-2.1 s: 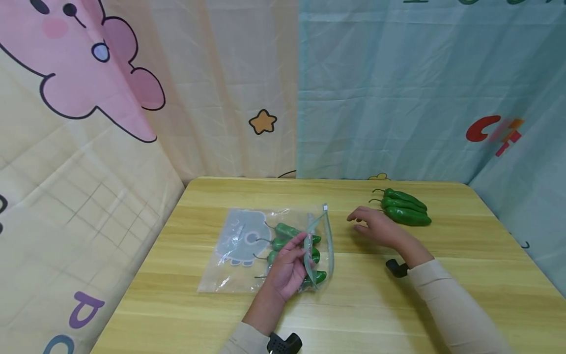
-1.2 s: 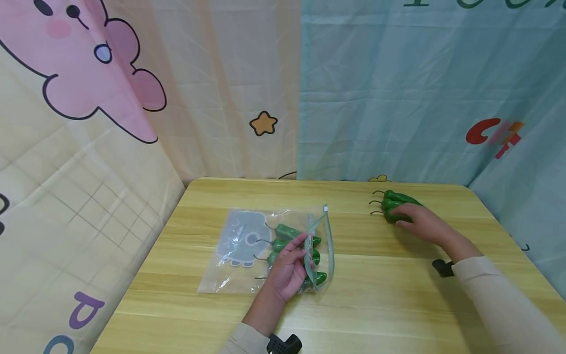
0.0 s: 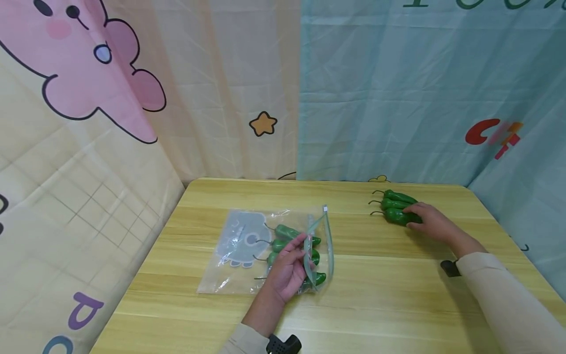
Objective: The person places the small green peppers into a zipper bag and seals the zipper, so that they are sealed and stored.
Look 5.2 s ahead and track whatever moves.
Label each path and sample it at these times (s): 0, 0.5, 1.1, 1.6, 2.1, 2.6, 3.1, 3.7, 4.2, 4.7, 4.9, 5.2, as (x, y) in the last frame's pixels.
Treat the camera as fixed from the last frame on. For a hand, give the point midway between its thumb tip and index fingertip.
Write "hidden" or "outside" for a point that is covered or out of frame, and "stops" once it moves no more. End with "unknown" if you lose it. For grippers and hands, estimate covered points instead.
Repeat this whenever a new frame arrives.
small green pepper: (403, 217) (403, 220) (400, 222) (395, 224) (386, 228) (377, 232) (367, 241) (354, 256) (343, 265) (337, 265) (332, 265) (326, 264)
small green pepper: (288, 259) (288, 259) (288, 259) (288, 259) (288, 259) (288, 259) (288, 259) (288, 259) (288, 259) (278, 259) (272, 260) (268, 260)
right hand: (405, 220) (405, 220) (402, 223) (396, 225) (387, 229) (379, 234) (368, 244) (354, 260) (343, 270) (333, 269) (328, 268) (322, 266)

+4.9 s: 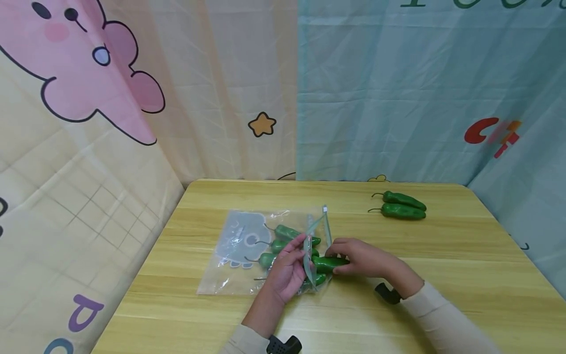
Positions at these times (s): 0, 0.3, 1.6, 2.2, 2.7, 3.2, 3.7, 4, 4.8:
small green pepper: (331, 265) (326, 264) (322, 265) (318, 265) stops
small green pepper: (272, 261) (267, 261) (263, 259) (258, 258) (257, 258) stops
right hand: (327, 268) (322, 267) (327, 265) (317, 265) (320, 265) (317, 265) (315, 265) (315, 263) (359, 225)

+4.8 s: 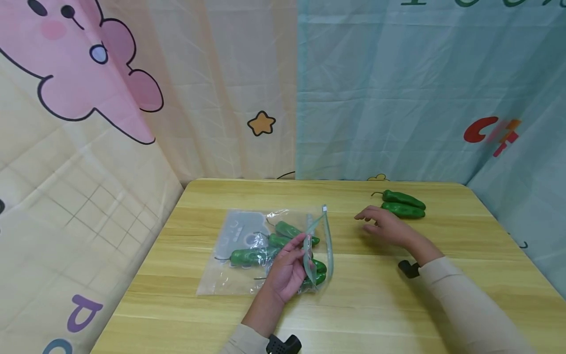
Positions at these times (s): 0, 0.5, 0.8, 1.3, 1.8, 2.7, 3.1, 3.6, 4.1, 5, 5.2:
small green pepper: (403, 210) (403, 210) (397, 210) (400, 210) (401, 211) (397, 212) (392, 217) (388, 224) (383, 230) (365, 242) (359, 246)
right hand: (358, 224) (384, 214) (393, 212) (401, 211) (403, 212) (402, 215) (398, 219) (394, 224) (388, 229) (369, 242) (364, 245)

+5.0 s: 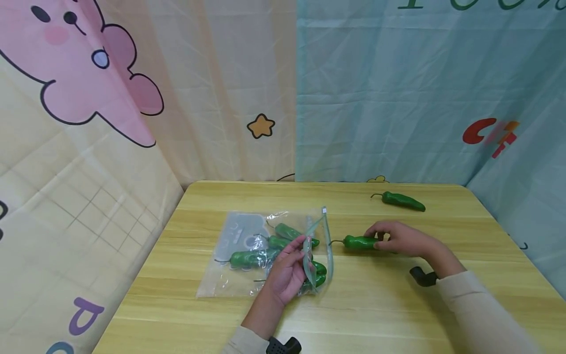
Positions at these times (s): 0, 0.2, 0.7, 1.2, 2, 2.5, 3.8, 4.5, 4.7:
small green pepper: (363, 243) (356, 247) (345, 249) (338, 247) (326, 243) (319, 243) (316, 242) (309, 238) (307, 237)
right hand: (369, 243) (363, 246) (350, 250) (342, 249) (328, 244) (318, 242) (320, 244) (313, 242) (312, 242)

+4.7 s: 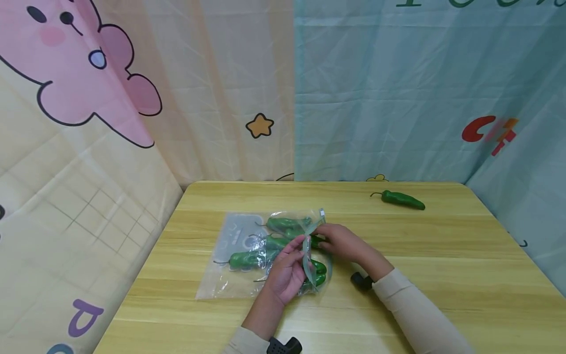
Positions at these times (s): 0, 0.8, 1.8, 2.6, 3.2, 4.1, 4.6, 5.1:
small green pepper: (307, 237) (301, 235) (290, 232) stops
right hand: (312, 241) (317, 245) (312, 245) (333, 226) (363, 209) (398, 198) (399, 199) (400, 202)

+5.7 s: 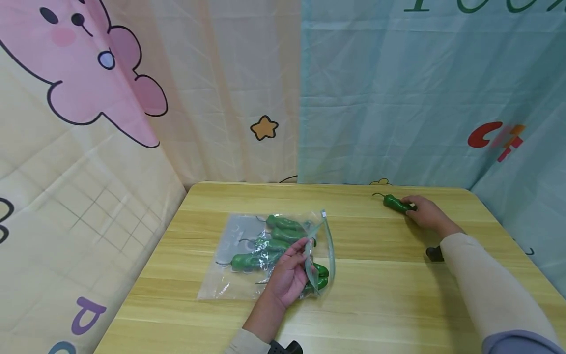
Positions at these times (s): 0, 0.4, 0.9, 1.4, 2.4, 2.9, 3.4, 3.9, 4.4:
small green pepper: (400, 206) (398, 206) (392, 210) (386, 212) (372, 228) (356, 239) (337, 249) (325, 250) (316, 251)
right hand: (404, 207) (404, 207) (398, 209) (393, 212) (378, 227) (363, 239) (342, 247) (328, 249) (314, 252)

